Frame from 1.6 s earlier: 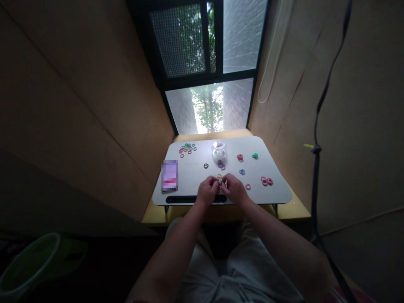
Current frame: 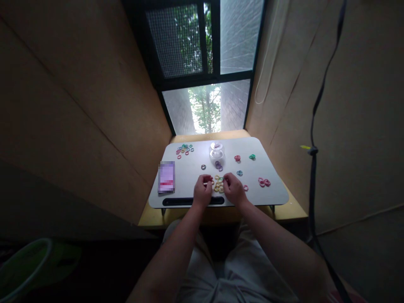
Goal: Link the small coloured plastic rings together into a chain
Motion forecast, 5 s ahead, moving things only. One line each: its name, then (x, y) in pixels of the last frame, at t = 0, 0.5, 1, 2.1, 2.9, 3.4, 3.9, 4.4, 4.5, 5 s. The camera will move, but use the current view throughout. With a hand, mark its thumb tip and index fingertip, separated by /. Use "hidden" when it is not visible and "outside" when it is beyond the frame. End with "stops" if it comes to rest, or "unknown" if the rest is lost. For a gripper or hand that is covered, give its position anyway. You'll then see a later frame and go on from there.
small green ring piece: (223, 179) (224, 174) (224, 174) (224, 194) (278, 168) (279, 169) (280, 170) (281, 167) (282, 168) (278, 169)
single pink ring: (246, 189) (246, 189) (246, 189) (246, 189) (246, 189) (249, 180) hidden hidden hidden hidden
bunch of pink rings: (264, 183) (264, 183) (264, 183) (264, 183) (264, 183) (264, 183) (264, 177) (264, 173) (263, 172) (266, 167)
left hand: (211, 181)/(211, 177) (222, 183)/(218, 171) (223, 179)/(222, 173) (218, 175)/(218, 176) (244, 188)/(246, 181) (251, 180)/(251, 180) (268, 180)/(265, 168) (265, 174)/(265, 171) (265, 170)/(264, 171) (266, 163)/(266, 164)
right hand: (225, 181)/(223, 181) (228, 175)/(227, 175) (228, 174)/(227, 175) (229, 194)/(228, 195) (280, 168)/(278, 170) (279, 169)/(279, 171) (281, 169)/(281, 172) (282, 167)/(282, 169) (282, 167)/(281, 169) (279, 169)/(278, 170)

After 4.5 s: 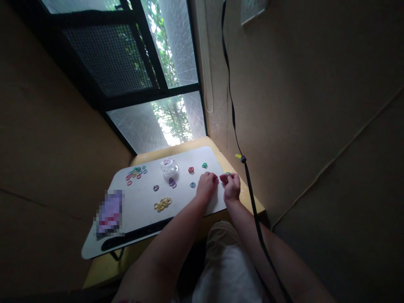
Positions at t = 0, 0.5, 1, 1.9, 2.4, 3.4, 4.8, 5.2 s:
small green ring piece: (228, 174) (225, 176) (182, 198) (168, 209) stops
left hand: (216, 179)/(217, 180) (217, 171)/(217, 172) (170, 204)/(171, 196) (165, 208)/(168, 208) (166, 209)/(166, 210) (166, 208)/(172, 205) (169, 208)/(168, 210) (169, 208)/(167, 210)
right hand: (227, 174)/(229, 175) (225, 176)/(226, 177) (185, 199)/(186, 201) (168, 210)/(171, 210) (169, 210)/(169, 211) (171, 208)/(175, 210) (173, 207)/(172, 208) (172, 207)/(172, 208)

